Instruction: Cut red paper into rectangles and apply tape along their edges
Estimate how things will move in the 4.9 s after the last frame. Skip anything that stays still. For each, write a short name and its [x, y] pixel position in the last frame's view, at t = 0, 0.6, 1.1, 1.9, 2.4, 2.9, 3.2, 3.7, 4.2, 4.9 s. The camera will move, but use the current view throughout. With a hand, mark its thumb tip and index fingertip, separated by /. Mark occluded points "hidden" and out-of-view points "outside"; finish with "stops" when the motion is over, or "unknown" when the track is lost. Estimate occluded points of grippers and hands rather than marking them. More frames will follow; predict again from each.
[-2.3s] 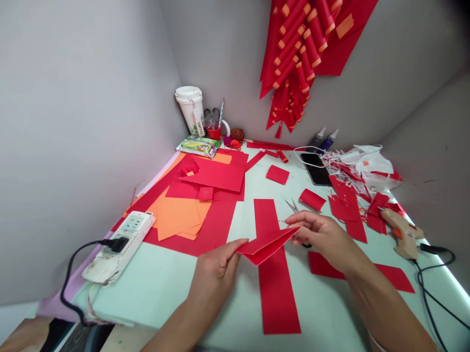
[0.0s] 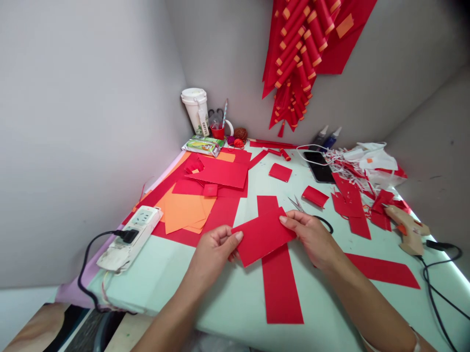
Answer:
folded red paper rectangle: [263, 236] [263, 236] [267, 238] [260, 265] [259, 256] [259, 235] [255, 215] [234, 203] [235, 201] [225, 198]
black-handled scissors: [300, 206] [300, 206] [300, 206] [300, 206] [300, 206] [300, 206] [300, 206] [301, 213] [300, 217] [266, 227]
left hand: [247, 233]/[238, 249] [245, 235]/[235, 249] [247, 238]/[241, 251] [257, 238]/[252, 256] [260, 228]/[254, 245] [256, 205]/[255, 224] [248, 192]/[254, 196] [226, 186]/[232, 187] [226, 184]/[229, 184] [217, 181]/[221, 182]
right hand: [281, 216]/[281, 225] [283, 214]/[282, 220] [291, 211]/[291, 224] [272, 228]/[277, 242] [277, 223]/[287, 241] [276, 226]/[280, 242] [268, 232]/[275, 244] [302, 215]/[303, 215] [310, 228]/[305, 218] [269, 230]/[268, 214]

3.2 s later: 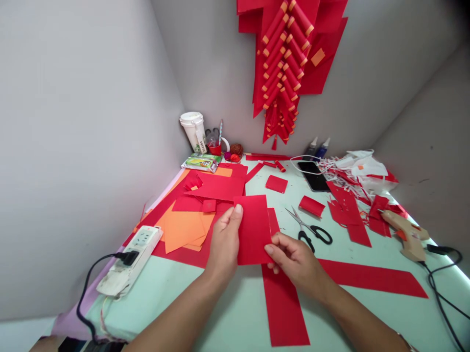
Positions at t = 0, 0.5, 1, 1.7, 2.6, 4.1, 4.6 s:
folded red paper rectangle: [253, 230] [233, 219] [234, 217] [224, 214] [234, 217] [218, 208] [215, 208]
black-handled scissors: [306, 228] [300, 225] [301, 229] [265, 242] [267, 236] [263, 255] [258, 250]
left hand: [244, 208]/[251, 211] [224, 203]/[230, 203] [224, 200]/[228, 200] [216, 198]/[219, 198] [227, 201]/[232, 201] [228, 207]/[230, 202] [226, 208]/[228, 202]
right hand: [266, 246]/[274, 259] [300, 227]/[302, 226] [311, 239]/[305, 229] [268, 244]/[268, 227] [266, 245]/[267, 229] [263, 262]/[257, 241] [265, 262]/[256, 240]

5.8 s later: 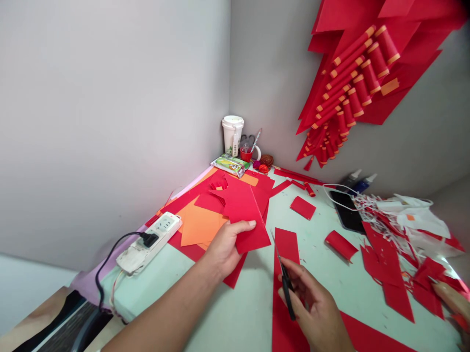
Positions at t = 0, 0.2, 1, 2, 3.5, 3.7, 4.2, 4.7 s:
folded red paper rectangle: [246, 218] [246, 218] [246, 217] [246, 218] [250, 222] [250, 222] [254, 225] [254, 225]
left hand: [257, 223]/[256, 215] [256, 223]/[255, 215] [257, 223]/[256, 215] [257, 224]/[256, 216] [260, 228]/[261, 221] [260, 229]/[261, 221] [263, 232]/[262, 223] [263, 232]/[261, 224]

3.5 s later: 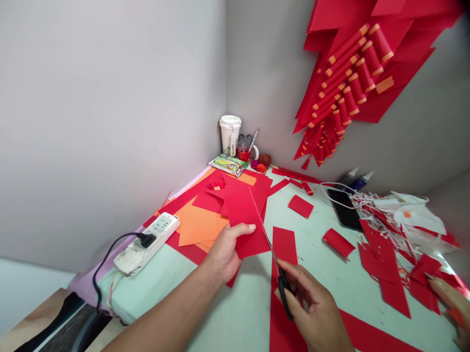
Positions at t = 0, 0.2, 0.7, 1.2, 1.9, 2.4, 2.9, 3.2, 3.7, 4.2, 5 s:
folded red paper rectangle: [247, 221] [247, 221] [251, 224] [252, 224] [255, 228] [256, 228] [257, 231] [257, 232] [254, 229] [283, 268] [283, 248]
black-handled scissors: [280, 273] [281, 272] [281, 269] [281, 267] [282, 267] [283, 266] [283, 267] [283, 266] [298, 254] [320, 243] [323, 245]
left hand: [257, 228]/[258, 220] [257, 228]/[258, 221] [260, 231]/[259, 223] [260, 231]/[259, 223] [264, 236]/[263, 228] [265, 236]/[264, 228] [267, 239]/[267, 232] [267, 239]/[266, 234] [265, 233]/[265, 228] [294, 281]/[296, 271] [267, 227]/[263, 227]
right hand: [282, 288]/[274, 262] [283, 288]/[276, 263] [285, 286]/[276, 262] [285, 285]/[277, 262] [286, 284]/[278, 260] [285, 282]/[278, 261] [285, 283]/[279, 261] [285, 282]/[279, 261] [301, 260]/[299, 246] [309, 261]/[318, 239] [317, 255]/[316, 243]

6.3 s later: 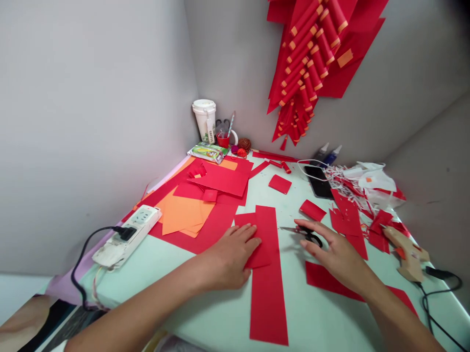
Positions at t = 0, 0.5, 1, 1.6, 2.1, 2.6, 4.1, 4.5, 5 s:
folded red paper rectangle: [253, 242] [258, 238] [256, 239] [257, 234] [259, 233] [263, 246] stops
black-handled scissors: [303, 232] [298, 246] [299, 244] [303, 243] [297, 239] [294, 243] [286, 260] stops
long red paper strip: [345, 286] [345, 286] [345, 286] [345, 286] [345, 286] [345, 286] [362, 272] [357, 270] [351, 267]
left hand: [250, 273]/[262, 242] [266, 276]/[259, 240] [262, 275]/[255, 214] [264, 272]/[261, 209] [263, 260]/[265, 210] [256, 243]/[267, 221] [260, 256]/[268, 238] stops
right hand: [301, 239]/[295, 222] [302, 250]/[296, 236] [302, 248]/[302, 245] [304, 250]/[310, 249] [308, 250]/[307, 248] [305, 254]/[304, 253] [303, 279]/[291, 263] [305, 279]/[289, 263] [303, 282]/[286, 268]

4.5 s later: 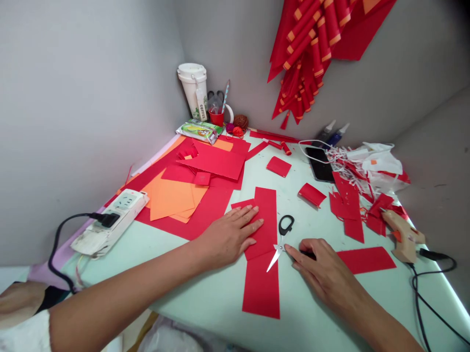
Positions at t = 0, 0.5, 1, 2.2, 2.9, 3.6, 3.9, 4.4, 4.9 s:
folded red paper rectangle: [253, 230] [254, 230] [254, 230] [253, 235] [250, 228] [264, 223] [254, 239] [253, 258] [250, 260]
black-handled scissors: [282, 246] [279, 248] [275, 253] [298, 231] stops
long red paper strip: [360, 260] [354, 256] [349, 258] [329, 258] stops
cut red paper rectangle: hidden hidden hidden hidden hidden [254, 237] [236, 229] stops
left hand: [255, 241]/[264, 223] [254, 241]/[263, 222] [255, 242]/[264, 222] [260, 280]/[261, 218] [254, 264]/[261, 223] [254, 268]/[261, 211] [238, 239]/[255, 233] [245, 269]/[244, 245] [236, 275]/[242, 263]
right hand: [299, 263]/[284, 248] [297, 266]/[280, 252] [293, 274]/[276, 258] [281, 256]/[272, 237] [277, 245]/[265, 241] [297, 240]/[291, 233] [281, 269]/[270, 267] [267, 251]/[260, 245] [259, 248]/[255, 244]

